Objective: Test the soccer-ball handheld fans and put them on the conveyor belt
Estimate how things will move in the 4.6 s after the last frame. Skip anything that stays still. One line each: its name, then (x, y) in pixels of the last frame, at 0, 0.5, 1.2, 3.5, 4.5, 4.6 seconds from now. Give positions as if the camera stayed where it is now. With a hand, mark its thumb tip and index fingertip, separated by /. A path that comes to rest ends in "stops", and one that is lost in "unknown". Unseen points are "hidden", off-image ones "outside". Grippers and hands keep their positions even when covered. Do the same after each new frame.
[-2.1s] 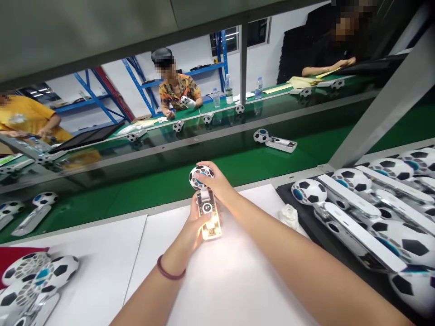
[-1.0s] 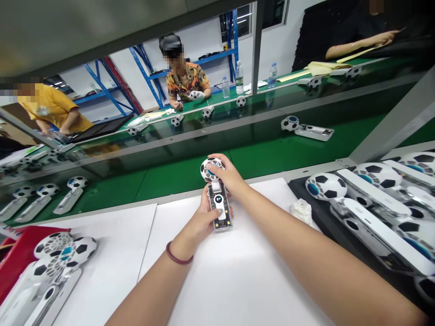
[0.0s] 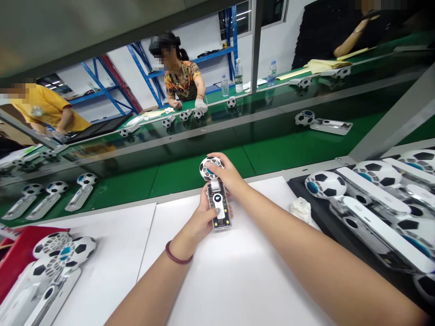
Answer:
soccer-ball handheld fan: (216, 194) (214, 193) (214, 193) (267, 134) stops
soccer-ball handheld fan: (82, 192) (82, 192) (82, 192) hidden (180, 192) (180, 192)
right hand: (206, 164)/(209, 157) (208, 166)/(212, 151) (203, 186)/(198, 185) (271, 58)/(283, 28) (189, 143)/(198, 158) (189, 144)/(194, 155)

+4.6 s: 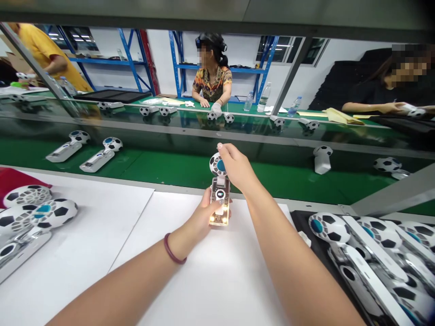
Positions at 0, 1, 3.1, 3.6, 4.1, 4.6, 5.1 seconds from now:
soccer-ball handheld fan: (220, 189) (215, 189) hidden hidden (268, 164) stops
soccer-ball handheld fan: (102, 155) (102, 155) (102, 155) (102, 155) (170, 162) (237, 200) (251, 203)
left hand: (225, 199)/(222, 190) (220, 198)/(219, 191) (219, 203)/(229, 203) (174, 164)/(171, 156) (178, 165)/(176, 168) (233, 211)/(225, 194) (236, 212)/(227, 196)

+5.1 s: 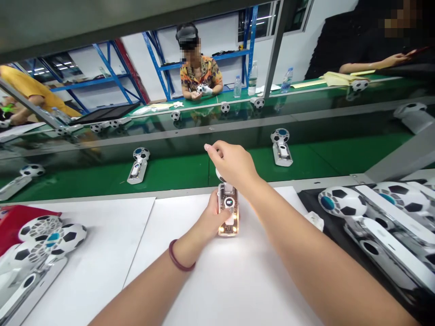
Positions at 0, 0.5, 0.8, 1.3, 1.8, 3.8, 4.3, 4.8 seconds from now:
soccer-ball handheld fan: (139, 166) (139, 166) (139, 166) (139, 166) (139, 166) (139, 166) (209, 160) (219, 161)
left hand: (237, 206)/(228, 190) (236, 206)/(229, 192) (236, 207)/(228, 193) (239, 215)/(230, 194) (240, 214)/(231, 194) (196, 179)/(199, 175) (200, 163)/(195, 159) (221, 168)/(210, 161)

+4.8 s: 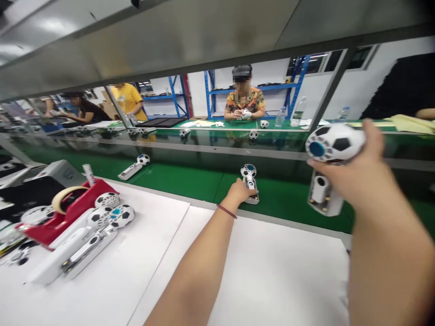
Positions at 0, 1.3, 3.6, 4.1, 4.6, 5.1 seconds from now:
soccer-ball handheld fan: (250, 183) (287, 227) (255, 212) hidden hidden (275, 175)
soccer-ball handheld fan: (134, 167) (134, 167) (134, 167) (134, 167) (182, 176) (196, 177)
left hand: (258, 193)/(246, 182) (283, 238)/(271, 214) (258, 229)/(249, 199) (233, 203)/(238, 205) (194, 175)/(193, 172) (200, 175)/(197, 181)

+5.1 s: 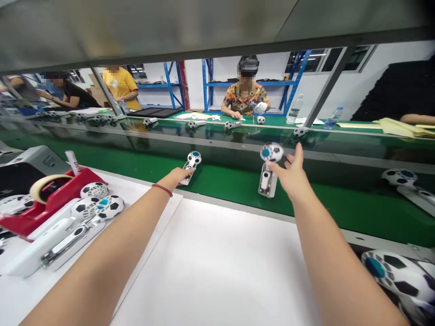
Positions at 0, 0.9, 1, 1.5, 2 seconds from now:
soccer-ball handheld fan: (269, 168) (286, 176) stops
soccer-ball handheld fan: (190, 168) (247, 217) (249, 217) stops
left hand: (194, 167)/(191, 173) (256, 229)/(246, 210) (257, 230)/(247, 211) (257, 235)/(247, 213) (257, 235)/(247, 212)
right hand: (267, 160)/(297, 143) (234, 170)/(241, 182) stops

